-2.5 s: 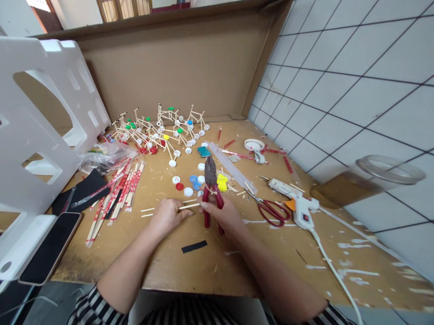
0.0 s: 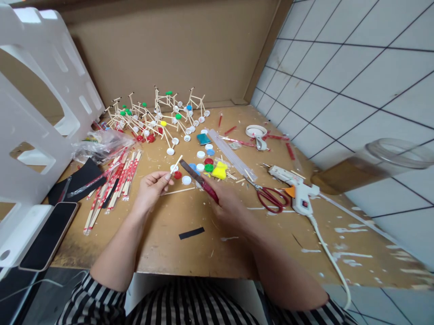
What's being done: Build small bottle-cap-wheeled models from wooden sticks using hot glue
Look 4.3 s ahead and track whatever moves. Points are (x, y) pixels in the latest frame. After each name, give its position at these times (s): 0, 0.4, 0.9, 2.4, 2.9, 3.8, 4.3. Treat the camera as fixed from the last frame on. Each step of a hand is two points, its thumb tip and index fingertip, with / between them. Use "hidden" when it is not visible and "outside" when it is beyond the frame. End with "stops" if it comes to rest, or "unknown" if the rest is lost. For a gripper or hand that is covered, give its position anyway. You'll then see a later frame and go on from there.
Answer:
red-handled pliers: (199, 180) (195, 182) (191, 185) stops
thin wooden stick: (167, 179) (166, 179) (171, 185) (175, 186) stops
left hand: (175, 173)/(173, 176) (174, 172)/(172, 174) (182, 178)/(176, 185) (187, 180)/(180, 190) (185, 180)/(182, 189) stops
right hand: (209, 197)/(194, 172) (208, 199)/(193, 174) (207, 203)/(189, 178) (210, 208)/(192, 183) stops

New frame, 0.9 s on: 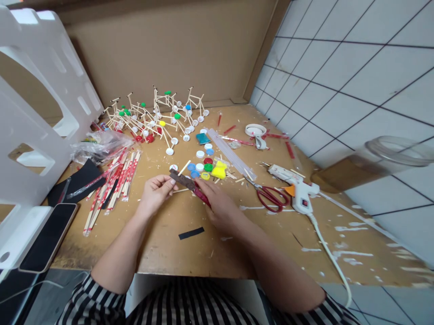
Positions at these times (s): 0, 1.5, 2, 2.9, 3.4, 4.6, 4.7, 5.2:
left hand: (181, 178)/(175, 185) (186, 180)/(179, 191) (184, 180)/(181, 190) (186, 180)/(184, 191) (186, 180)/(183, 191) (174, 175)/(176, 180) (175, 176)/(175, 179) (199, 191)/(188, 189)
right hand: (207, 203)/(188, 178) (210, 208)/(192, 183) (211, 208)/(191, 184) (211, 208)/(191, 184) (212, 210)/(192, 183) (205, 200)/(191, 185) (204, 199)/(192, 189) (198, 200)/(186, 186)

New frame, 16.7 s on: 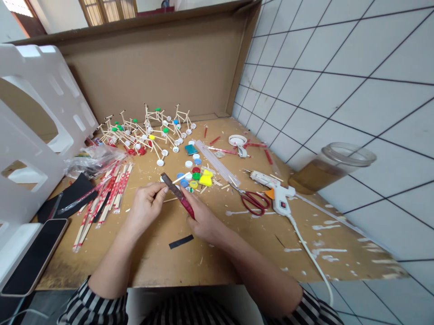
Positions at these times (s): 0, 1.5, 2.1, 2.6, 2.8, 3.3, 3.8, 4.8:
red-handled pliers: (178, 193) hidden (179, 193) (180, 192) (179, 191) (181, 191) (187, 196) (188, 215)
thin wooden stick: (164, 189) (165, 189) (164, 188) (165, 188) (165, 188) (168, 185) (157, 186) (168, 198)
left hand: (166, 187)/(173, 190) (166, 187)/(173, 192) (166, 187)/(173, 192) (168, 187)/(174, 191) (168, 187)/(175, 191) (169, 186)/(175, 191) (160, 184)/(163, 191) (174, 196)/(178, 199)

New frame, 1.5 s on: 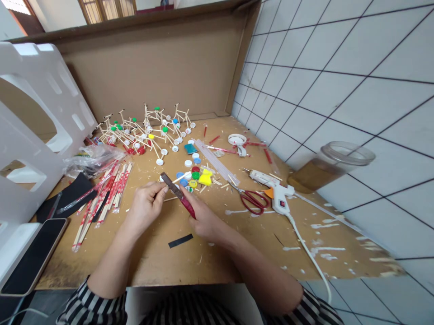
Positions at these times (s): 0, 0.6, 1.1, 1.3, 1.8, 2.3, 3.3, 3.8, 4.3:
red-handled pliers: hidden (179, 192) (179, 192) (179, 191) (181, 191) (186, 196) (189, 214) stops
thin wooden stick: (164, 189) (164, 188) (165, 187) (164, 187) (167, 185) (156, 185) (168, 197) (171, 206) (171, 203)
left hand: (166, 187)/(173, 192) (166, 186)/(173, 191) (167, 187)/(173, 190) (167, 186)/(174, 190) (168, 185)/(174, 191) (159, 183)/(163, 190) (174, 196)/(177, 198) (187, 208)/(190, 214) (186, 205)/(188, 211)

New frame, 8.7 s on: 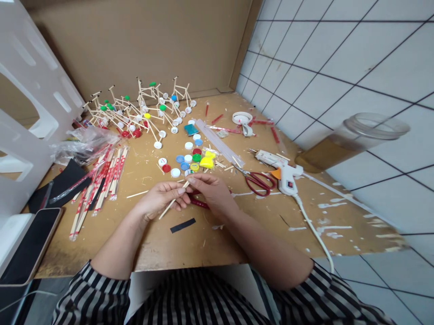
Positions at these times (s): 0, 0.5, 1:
thin wooden stick: (172, 202) (177, 190) (178, 185)
left hand: (191, 189)/(191, 194) (189, 189)/(187, 192) (185, 186)/(182, 189)
right hand: (185, 177)/(185, 180) (189, 172)/(189, 176) (189, 176)/(184, 171)

